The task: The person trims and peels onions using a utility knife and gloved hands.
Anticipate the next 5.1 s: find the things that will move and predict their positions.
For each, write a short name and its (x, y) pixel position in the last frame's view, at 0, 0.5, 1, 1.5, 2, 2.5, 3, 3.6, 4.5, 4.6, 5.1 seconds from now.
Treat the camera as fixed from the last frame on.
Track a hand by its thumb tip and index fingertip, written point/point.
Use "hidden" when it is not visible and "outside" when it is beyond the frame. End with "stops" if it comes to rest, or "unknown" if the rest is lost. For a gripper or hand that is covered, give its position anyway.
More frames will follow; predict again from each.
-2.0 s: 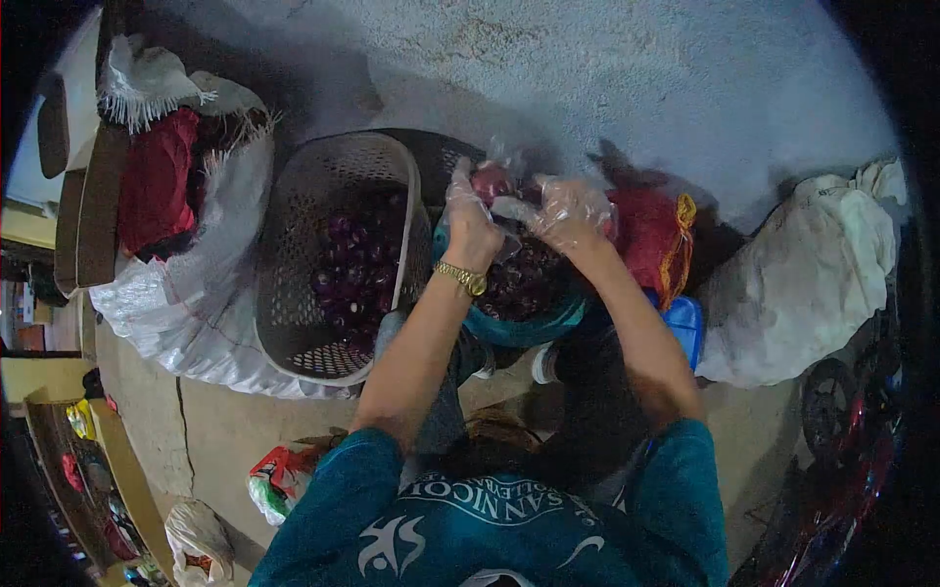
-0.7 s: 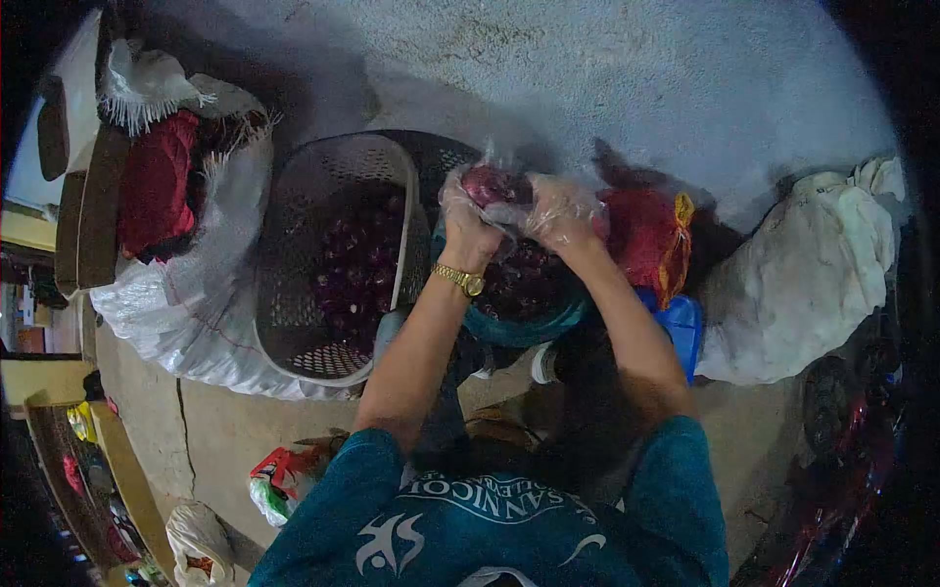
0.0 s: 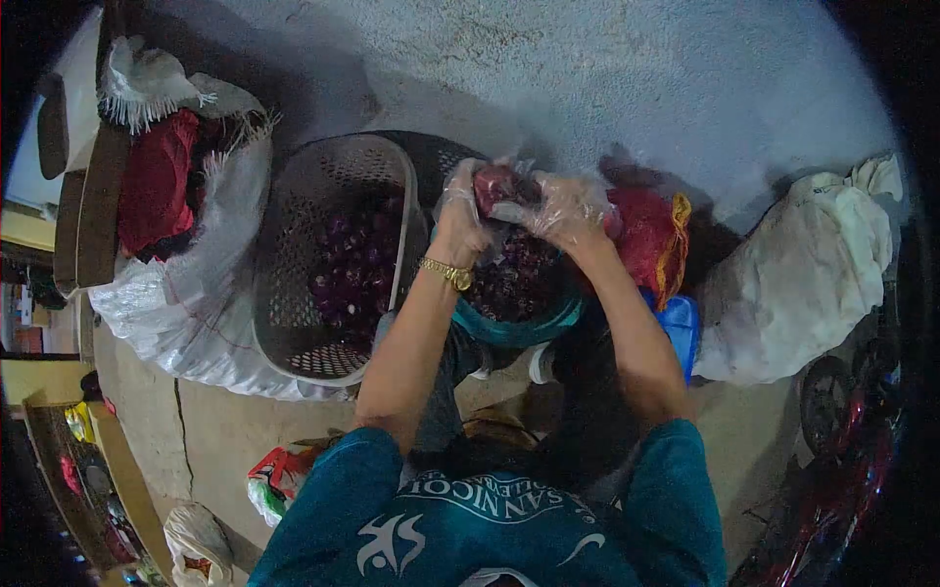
red onion: (493, 186) (470, 177) (474, 174) (450, 173) (452, 167) (467, 169) (494, 177) (506, 175) (491, 178) stops
red-handled utility knife: (535, 194) (510, 199) (515, 217) (558, 207) (555, 197) (553, 190) (540, 181) (556, 179) (538, 187) stops
left hand: (477, 158)/(497, 162) (448, 156)/(465, 159) (441, 148)/(460, 149) (416, 149)/(437, 149) (416, 149)/(444, 141) (429, 144)/(464, 140) (468, 137)/(499, 151) (485, 135)/(519, 148) (447, 129)/(505, 150) stops
right hand: (493, 211)/(522, 183) (482, 201)/(509, 207) (490, 187)/(489, 207) (527, 195)/(546, 202) (516, 204)/(563, 207) (510, 203)/(551, 182) (502, 207)/(542, 170) (511, 216)/(539, 166) (496, 219)/(531, 165) stops

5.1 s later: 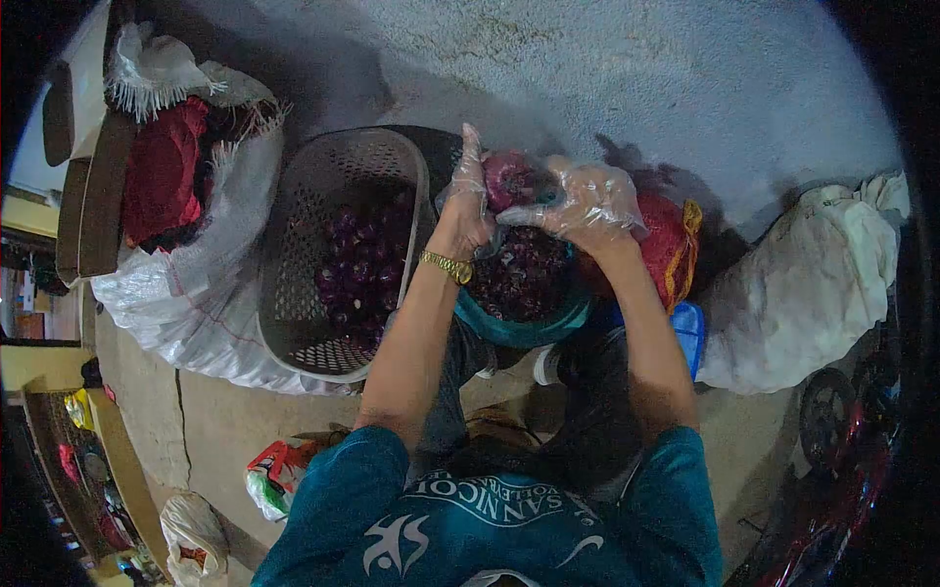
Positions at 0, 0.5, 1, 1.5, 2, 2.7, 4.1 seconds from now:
red onion: (508, 178) (504, 183) (501, 176) (507, 181) (499, 169) (489, 170) (467, 154)
red-handled utility knife: (554, 189) (547, 192) (541, 189) (547, 195) (533, 212) (529, 204) (538, 258)
left hand: (463, 125)/(525, 152) (480, 129)/(519, 153) (475, 136)/(505, 150) (494, 147)/(513, 153) (465, 142)/(491, 138) (453, 139)/(483, 148) (472, 132)/(468, 131)
right hand: (514, 220)/(555, 169) (509, 223)/(553, 185) (503, 211)/(539, 181) (511, 209)/(546, 193) (512, 195)/(532, 192) (505, 196)/(528, 202) (519, 162)/(514, 209)

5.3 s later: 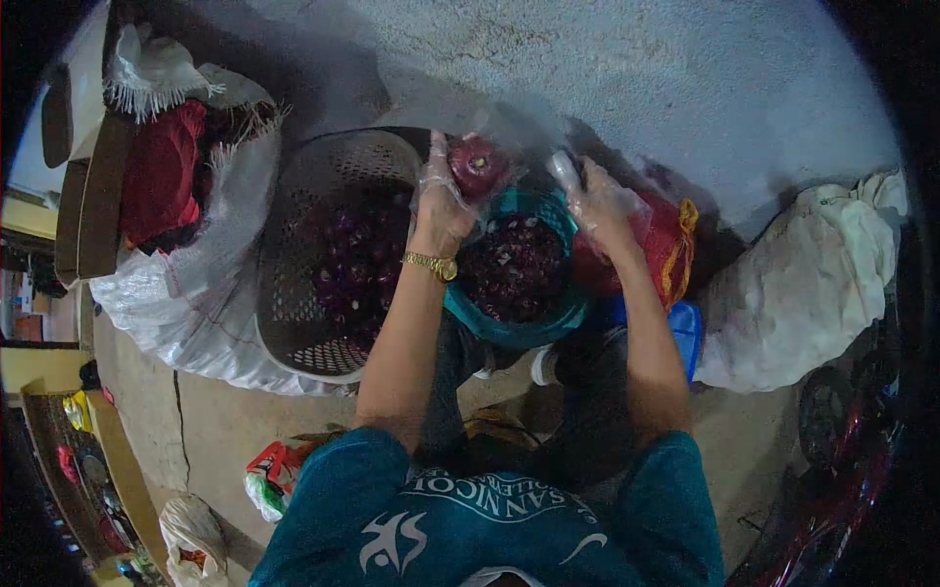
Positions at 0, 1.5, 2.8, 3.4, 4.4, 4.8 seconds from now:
red onion: (476, 164) (512, 186) (505, 182) (495, 175) (479, 166) (493, 163)
red-handled utility knife: (582, 194) (555, 189) (543, 194) (542, 196) (546, 192) (560, 178)
left hand: (438, 134)/(478, 135) (495, 138)/(526, 160) (493, 152)/(513, 162) (473, 146)/(494, 150) (453, 147)/(477, 143) (458, 143)/(491, 132)
right hand: (559, 176)/(584, 155) (519, 222)/(549, 171) (506, 205)/(540, 197) (517, 193)/(541, 196) (507, 205)/(534, 179) (524, 172)/(528, 166)

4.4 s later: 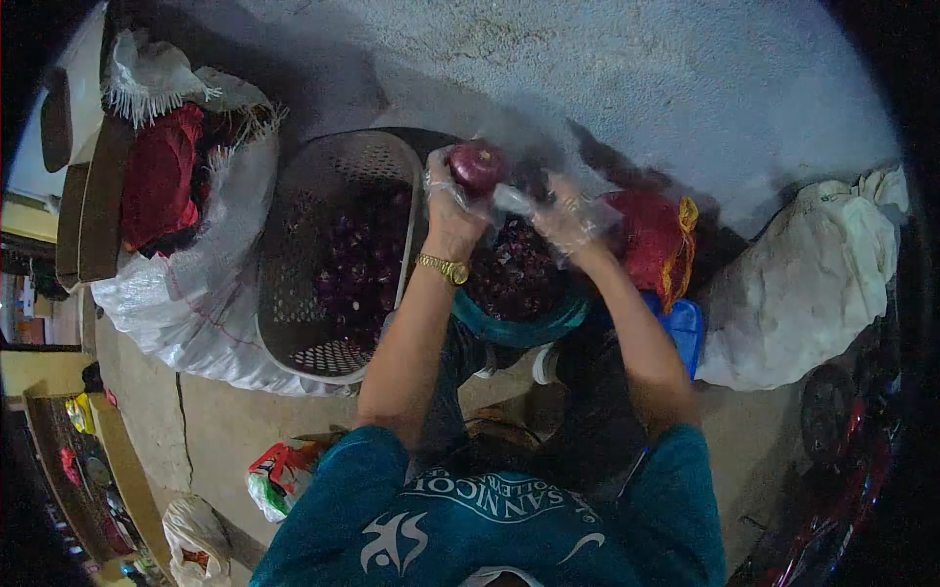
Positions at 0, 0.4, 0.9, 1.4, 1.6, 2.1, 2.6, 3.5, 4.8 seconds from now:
red onion: (476, 166) (489, 163) (489, 170) (498, 174) (499, 174) (500, 178) (499, 180) (489, 164) (479, 167)
red-handled utility knife: (543, 191) (557, 176) (552, 179) (546, 183) (545, 183) (543, 189) (543, 192) (535, 194) (542, 257)
left hand: (449, 147)/(473, 142) (454, 143)/(487, 132) (462, 130)/(497, 139) (476, 138)/(502, 147) (476, 138)/(502, 146) (478, 139)/(504, 148) (477, 147)/(499, 152) (465, 139)/(474, 134) (436, 144)/(469, 143)
right hand: (504, 204)/(531, 178) (520, 171)/(525, 165) (509, 207)/(552, 170) (505, 209)/(548, 175) (506, 214)/(546, 173) (507, 217)/(546, 168) (507, 214)/(542, 176) (497, 203)/(530, 194) (503, 175)/(508, 213)

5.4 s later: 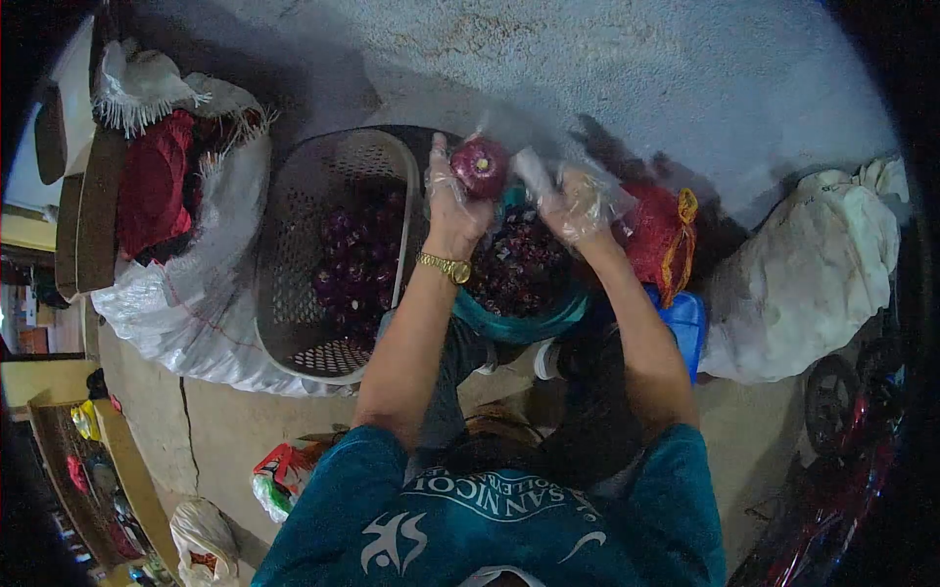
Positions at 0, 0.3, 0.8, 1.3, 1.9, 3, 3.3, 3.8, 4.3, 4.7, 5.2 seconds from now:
red onion: (479, 166) (486, 168) (491, 174) (487, 172) (492, 172) (484, 171) (489, 173) (488, 173) (498, 148) (495, 153) (480, 152)
red-handled utility knife: (560, 191) (548, 182) (541, 183) (553, 185) (542, 186) (546, 195) (545, 188) (553, 190) (554, 155) (562, 158) (551, 174)
left hand: (435, 138)/(477, 134) (453, 138)/(496, 138) (456, 135)/(504, 140) (447, 134)/(496, 139) (455, 128)/(506, 144) (446, 129)/(497, 139) (449, 127)/(502, 145) (449, 126)/(500, 140) (473, 121)/(495, 126) (468, 125)/(493, 129) (451, 116)/(481, 130)
right hand: (520, 169)/(537, 174) (503, 190)/(541, 165) (500, 183)/(533, 164) (512, 186)/(532, 174) (503, 199)/(538, 168) (506, 204)/(524, 186) (500, 203)/(538, 178) (525, 199)/(532, 185) (535, 166)/(535, 138) (542, 157)/(540, 140) (509, 188)/(526, 171)

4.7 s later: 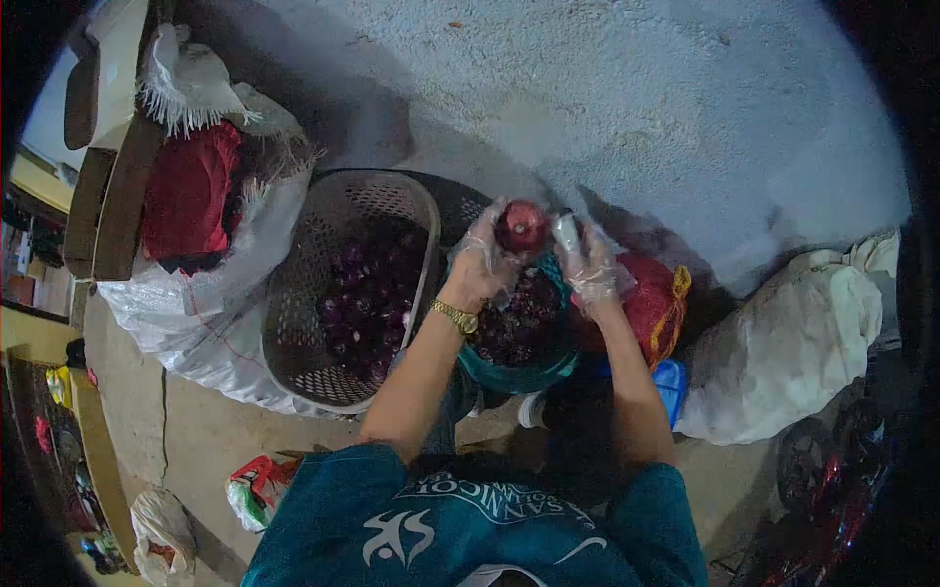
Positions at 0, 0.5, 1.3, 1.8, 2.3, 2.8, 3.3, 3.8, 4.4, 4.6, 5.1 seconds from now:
red-handled utility knife: (579, 238) (568, 254) (556, 248) (548, 250) (547, 249) (548, 249) (548, 249) (551, 249) (553, 248) (552, 245) (545, 250)
left hand: (503, 198)/(523, 203) (489, 189)/(511, 203) (501, 200)/(516, 203) (502, 195)/(513, 203) (511, 199)/(518, 203) (510, 197)/(520, 201) (511, 197)/(519, 202) (500, 197)/(502, 197) (507, 218)/(501, 205) (493, 212)/(513, 208) (486, 223)/(516, 216)
right hand: (562, 236)/(562, 219) (531, 264)/(546, 246) (522, 263)/(560, 243) (525, 263)/(554, 248) (525, 261)/(556, 244) (526, 264)/(557, 236) (530, 262)/(561, 235) (523, 259)/(558, 251) (523, 254)/(563, 237) (525, 252)/(563, 246) (514, 265)/(553, 243)

